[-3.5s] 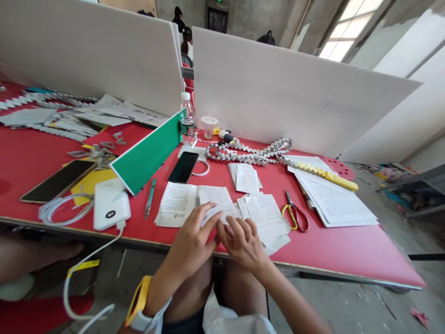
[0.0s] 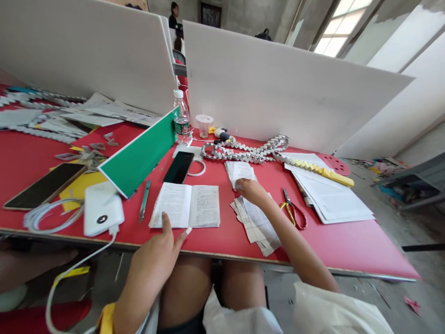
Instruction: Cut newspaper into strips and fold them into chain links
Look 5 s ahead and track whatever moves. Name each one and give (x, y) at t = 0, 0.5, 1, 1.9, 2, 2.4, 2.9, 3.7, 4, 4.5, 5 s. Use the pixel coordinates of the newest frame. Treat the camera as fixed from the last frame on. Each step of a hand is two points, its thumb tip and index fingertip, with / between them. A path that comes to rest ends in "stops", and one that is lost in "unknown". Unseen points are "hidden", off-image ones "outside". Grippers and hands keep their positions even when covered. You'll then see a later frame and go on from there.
folded printed sheet: (242, 173) (249, 167) (229, 196) (227, 200) (221, 202) (194, 204) (190, 205) stops
printed paper slip: hidden hidden hidden hidden hidden (243, 172) (238, 171) (238, 196) (239, 204) (333, 204) (269, 210)
left hand: (185, 230)/(165, 212) (198, 217)/(194, 206) (223, 207)/(213, 193) (240, 253)/(244, 219) (222, 240)/(235, 221) (179, 221)/(198, 212) (190, 228)/(193, 209) (223, 216)/(212, 196) (224, 211)/(217, 201) (251, 210)/(243, 188) (251, 209)/(251, 187)
right hand: (239, 188)/(238, 187) (259, 172)/(258, 166) (253, 197)/(263, 193) (245, 215)/(238, 203) (235, 216)/(229, 206) (239, 189)/(239, 174) (244, 184)/(240, 186) (258, 198)/(263, 202) (268, 210)/(266, 209) (342, 225)/(328, 213) (270, 235)/(263, 220)

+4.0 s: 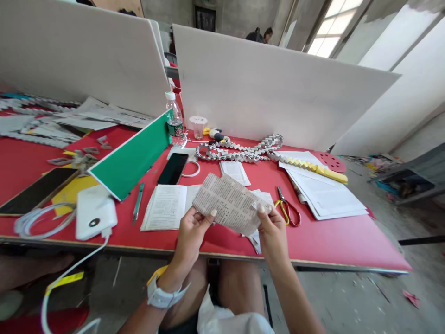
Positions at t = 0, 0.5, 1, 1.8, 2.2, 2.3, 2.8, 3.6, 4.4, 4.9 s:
printed paper slip: (229, 203) (322, 200) (262, 208) (256, 217) (255, 220) (256, 221) (256, 219) (256, 216) hidden hidden
printed paper slip: (235, 173) (235, 173) (235, 173) (235, 173) (235, 173) (235, 173) (235, 173) (232, 170) (250, 212) (254, 215)
left hand: (216, 210)/(209, 201) (244, 209)/(236, 188) (245, 208)/(245, 186) (238, 231)/(248, 218) (245, 230)/(239, 207) (245, 231)/(236, 206) (247, 222)/(238, 201) (212, 209)/(208, 193) (218, 214)/(214, 201) (216, 215)/(215, 203)
right hand: (259, 208)/(257, 208) (332, 220)/(319, 209) (264, 233)/(258, 218) (266, 223)/(270, 205) (259, 201)/(258, 189) (261, 199)/(262, 189) (260, 199)/(259, 190) (240, 181)/(235, 177) (258, 231)/(246, 222) (257, 226)/(253, 215)

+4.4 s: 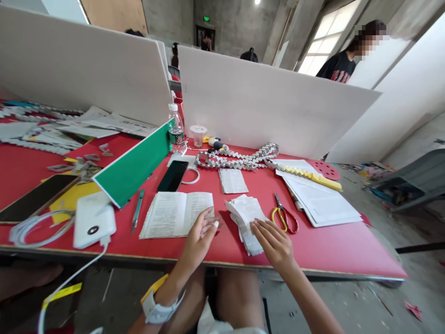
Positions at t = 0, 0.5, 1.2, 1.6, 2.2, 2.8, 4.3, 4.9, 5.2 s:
pile of cut printed paper: (247, 223) (247, 223) (247, 223) (247, 223) (247, 223) (247, 223) (247, 223) (247, 223) (258, 225)
printed paper slip: (233, 181) (233, 181) (232, 179) (256, 208) (253, 224) (253, 224) hidden hidden hidden
printed paper slip: hidden hidden hidden (230, 181) (230, 181) (228, 177) (207, 205) (232, 213) (256, 222)
printed paper slip: hidden hidden hidden hidden hidden hidden (256, 205) (262, 219) hidden
left hand: (218, 220)/(213, 208) (216, 221)/(214, 210) (221, 225)/(224, 218) (220, 224)/(224, 219) (219, 224)/(223, 219) (219, 226)/(224, 223) (210, 217)/(199, 204) (234, 221)/(220, 202) (253, 229)/(249, 213)
right hand: (257, 237)/(245, 229) (256, 232)/(252, 222) (242, 179)/(239, 180) (264, 228)/(254, 223) (238, 209)/(233, 194) (232, 187)/(226, 182) (279, 221)/(281, 211) (259, 242)/(253, 236) (281, 237)/(277, 231)

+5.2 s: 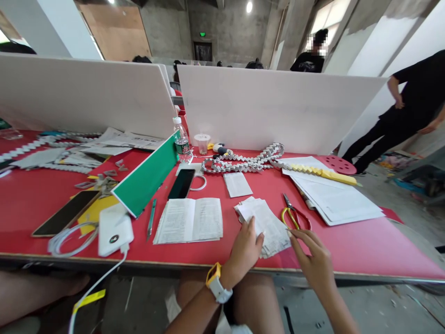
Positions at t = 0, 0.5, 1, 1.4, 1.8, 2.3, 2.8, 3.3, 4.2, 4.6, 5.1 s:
printed paper slip: (237, 185) (237, 185) (237, 185) (237, 185) (237, 185) (237, 185) (237, 185) (232, 182) (236, 219) (264, 220) (261, 226)
left hand: (262, 232)/(257, 216) (256, 233)/(245, 211) (250, 225)/(240, 208) (251, 239)/(238, 218) (256, 251)/(243, 227) (247, 223)/(239, 206) (247, 225)/(239, 207) (218, 221)/(213, 206) unknown
right hand: (291, 238)/(286, 232) (270, 220)/(267, 213) (271, 206)/(266, 201) (287, 220)/(279, 212) (290, 234)/(278, 224) (274, 206)/(268, 199) (248, 200)/(247, 187) (237, 190)/(232, 187) (263, 208)/(263, 203) (284, 220)/(287, 219) (234, 197)/(231, 190)

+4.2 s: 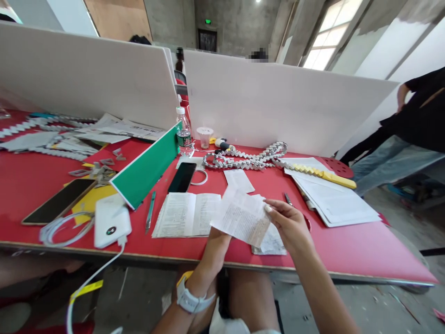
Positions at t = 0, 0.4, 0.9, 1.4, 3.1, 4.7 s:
printed paper slip: (241, 216) (267, 218) (265, 224) (265, 224) hidden hidden
printed paper slip: (238, 180) (238, 180) (237, 179) (239, 177) (255, 214) (264, 224)
right hand: (269, 207)/(268, 202) (287, 219)/(289, 218) (236, 194)/(233, 187) (249, 184)/(250, 181) (289, 223)/(287, 221) (237, 194)/(232, 193)

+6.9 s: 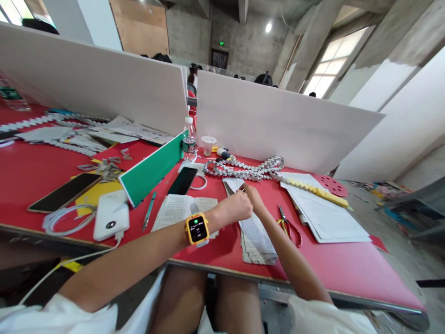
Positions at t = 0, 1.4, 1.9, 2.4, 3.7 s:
printed paper slip: (234, 186) (267, 226) (258, 227) (258, 227) hidden
left hand: (245, 206)/(245, 210) (238, 200)/(238, 196) (254, 249)/(251, 235) (236, 244)/(233, 227) (235, 199)/(236, 199)
right hand: (242, 193)/(238, 192) (258, 251)/(250, 245) (274, 229)/(271, 228) (237, 199)/(232, 200) (259, 248)/(257, 225)

